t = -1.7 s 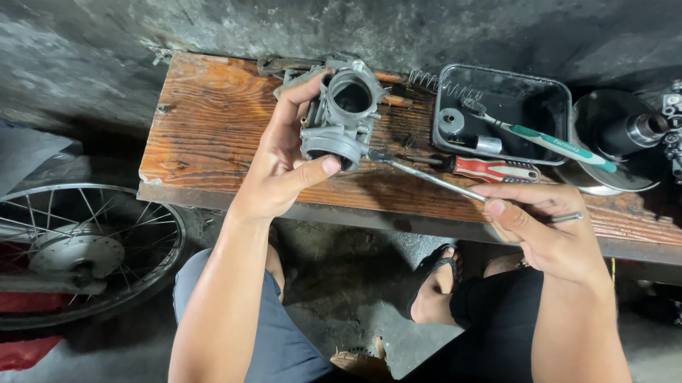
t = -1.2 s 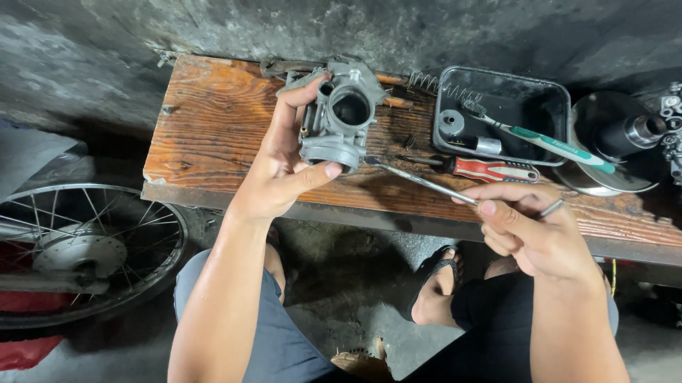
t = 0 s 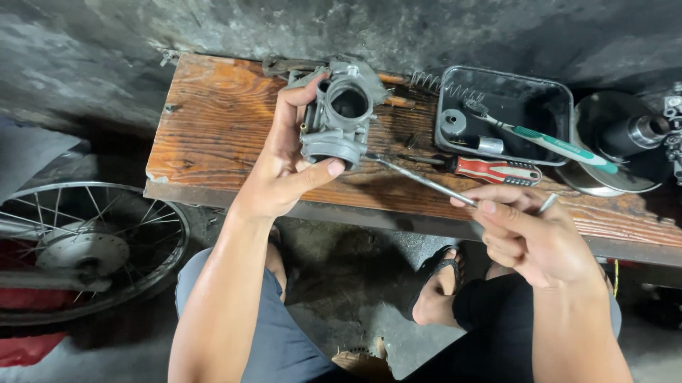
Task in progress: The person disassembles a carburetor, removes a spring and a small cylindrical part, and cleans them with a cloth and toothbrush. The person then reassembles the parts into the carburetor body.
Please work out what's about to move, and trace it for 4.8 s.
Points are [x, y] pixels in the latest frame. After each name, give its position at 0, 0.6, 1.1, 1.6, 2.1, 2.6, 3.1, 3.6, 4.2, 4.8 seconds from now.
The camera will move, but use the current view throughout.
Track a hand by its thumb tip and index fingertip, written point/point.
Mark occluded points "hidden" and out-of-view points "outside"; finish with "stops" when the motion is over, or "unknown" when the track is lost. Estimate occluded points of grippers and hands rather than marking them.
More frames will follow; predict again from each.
grey metal carburetor body: [339, 119] [339, 104] [336, 109] stops
steel T-handle screwdriver: [453, 194] [464, 180] [448, 175] [448, 176] [447, 177] [446, 178] [442, 180] [441, 182] [442, 186] [446, 186]
left hand: [338, 164]/[323, 90] [335, 135]/[323, 86] [325, 119]/[328, 97] [326, 118]/[331, 99] [328, 120]/[333, 101] [327, 118]/[332, 100] [334, 119]/[333, 84] [335, 123]/[328, 83] [332, 127]/[325, 107] [336, 127]/[329, 101]
right hand: [489, 209]/[468, 196] [493, 199]/[481, 185] [474, 194]/[469, 175] [477, 192]/[470, 174] [477, 193]/[469, 176] [476, 195]/[469, 178] [475, 197]/[464, 183] [469, 200]/[465, 185] [461, 208]/[461, 184] [466, 202]/[454, 181]

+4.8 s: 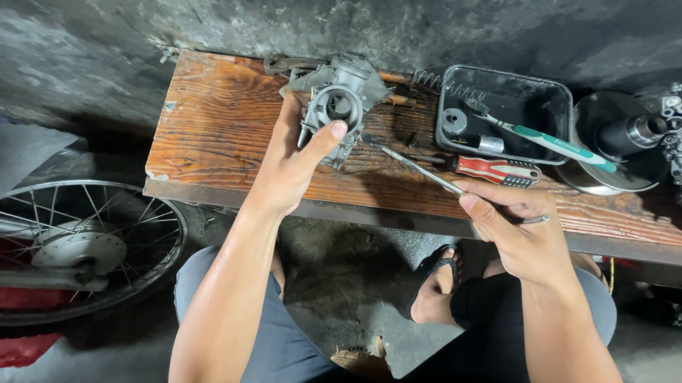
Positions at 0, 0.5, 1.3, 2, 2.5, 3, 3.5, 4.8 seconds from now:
grey metal carburetor body: [339, 110] [322, 86] [359, 84] [345, 101] [333, 118] [252, 85] [255, 94] [261, 119]
steel T-handle screwdriver: [448, 185] [505, 111] [434, 63] [416, 71] stops
small screw with spring: [411, 139] hidden hidden hidden hidden hidden [363, 139] [485, 117]
left hand: [340, 125]/[332, 99] [305, 91]/[324, 71] [365, 108]/[367, 85] [358, 124]/[340, 86] [349, 149]/[331, 104] [290, 107]/[236, 68] [292, 112]/[229, 71] [296, 130]/[255, 73]
right hand: [467, 201]/[456, 179] [525, 130]/[518, 115] [460, 67]/[467, 40] [419, 129]/[422, 133] [415, 140]/[422, 139] [414, 138]/[416, 146] [368, 146]/[370, 148] [495, 116]/[495, 110]

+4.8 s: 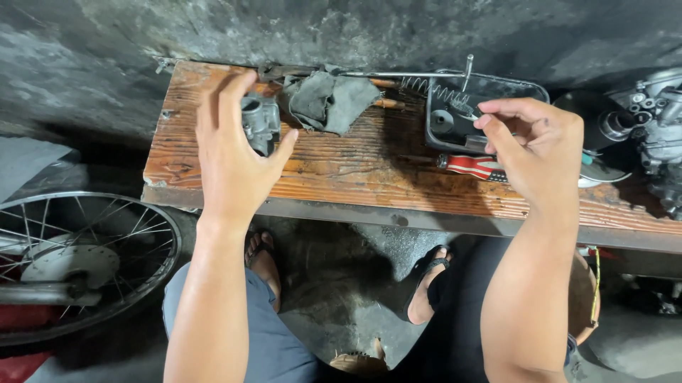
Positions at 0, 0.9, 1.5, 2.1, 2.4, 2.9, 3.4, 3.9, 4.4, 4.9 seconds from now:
small screw with spring: [472, 116] [477, 119] [478, 118] [482, 117] [489, 117] [503, 116] [499, 110] [513, 98] [470, 106] [427, 114]
grey cloth rag: [329, 101] [329, 101] [383, 98] [416, 133] [491, 115] [485, 115] [484, 131] [470, 133] [484, 122] [431, 136]
left hand: [293, 132]/[254, 78] [346, 119]/[344, 89] [365, 97]/[370, 79] [389, 101]/[420, 112] [504, 121]/[506, 88] [502, 107]/[486, 113] [511, 111]/[523, 75] [500, 100]/[512, 85] [481, 111]/[481, 97] [417, 118]/[421, 106]
right hand: [482, 115]/[481, 110] [489, 126]/[484, 117] [490, 130]/[483, 121] [497, 124]/[498, 111] [493, 122]/[506, 113] [500, 123]/[533, 104] [509, 117]/[540, 94] [483, 127]/[483, 121] [488, 110]/[495, 91] [454, 104]/[448, 94]

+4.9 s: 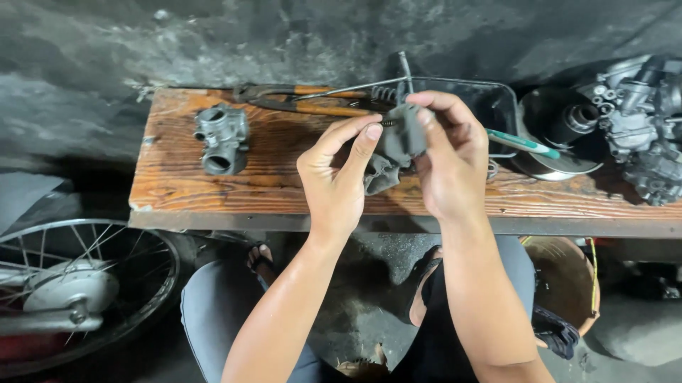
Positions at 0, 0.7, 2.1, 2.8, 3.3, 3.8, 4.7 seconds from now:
small screw with spring: [387, 123] [410, 129] [445, 83] [427, 89] [432, 88] [432, 98] [430, 95]
grey cloth rag: [396, 144] [412, 153] [473, 102] [438, 113] [443, 112] stops
left hand: [377, 128]/[381, 116] [408, 136]/[408, 130] [435, 89]/[434, 92] [423, 96]/[423, 91] [425, 94]/[426, 87] [425, 98]/[429, 89] [420, 96]/[423, 89]
right hand: [415, 111]/[408, 102] [414, 134]/[415, 122] [488, 65]/[476, 59] [427, 98]/[436, 81] [448, 92]/[462, 73] [440, 95]/[453, 83] [442, 92]/[450, 87]

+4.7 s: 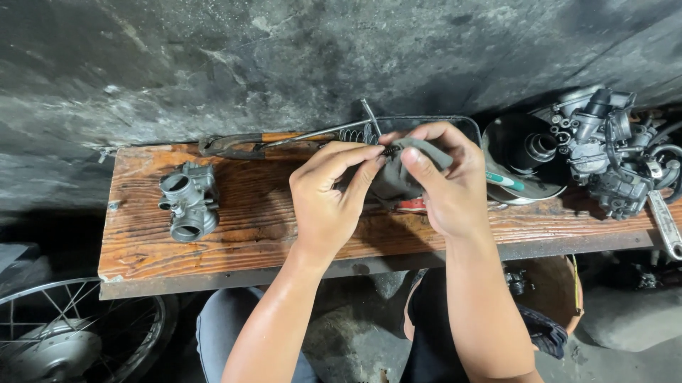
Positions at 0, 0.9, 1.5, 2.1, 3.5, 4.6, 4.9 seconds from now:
grey metal carburetor body: [189, 201] [189, 201] [189, 201] [189, 201] [189, 201] [191, 198] [235, 218]
small screw with spring: [390, 151] [379, 154] [371, 152] [321, 140] [313, 163] [325, 190] [312, 202]
grey cloth rag: [405, 170] [396, 172] [403, 179] [347, 149] [259, 148] stops
left hand: [380, 155]/[382, 149] [366, 159]/[373, 154] [364, 159]/[365, 152] [323, 154]/[317, 139] [305, 169]/[305, 157] [226, 213]/[183, 174] [267, 250]/[225, 179]
right hand: [402, 146]/[409, 137] [395, 151]/[393, 143] [413, 131]/[427, 124] [332, 167]/[330, 144] [324, 164]/[323, 159] [335, 192]/[333, 185] [318, 207]/[318, 203]

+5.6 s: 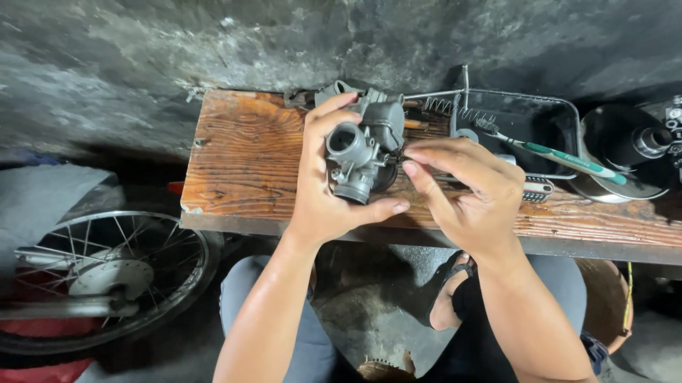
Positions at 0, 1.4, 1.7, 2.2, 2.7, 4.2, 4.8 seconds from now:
grey metal carburetor body: [364, 149] [453, 148] [450, 150] [443, 158] [447, 180] [446, 183] [445, 176]
left hand: [401, 204]/[356, 119] [479, 206]/[452, 143] [477, 201]/[451, 143] [462, 190]/[442, 146] [473, 233]/[438, 157] [470, 246]/[441, 159] [476, 239]/[443, 158]
right hand: [406, 162]/[410, 155] [480, 153]/[469, 182] [473, 161]/[475, 180] [468, 158]/[466, 167] [464, 180]/[461, 188] [466, 179]/[462, 198] [464, 174]/[455, 189]

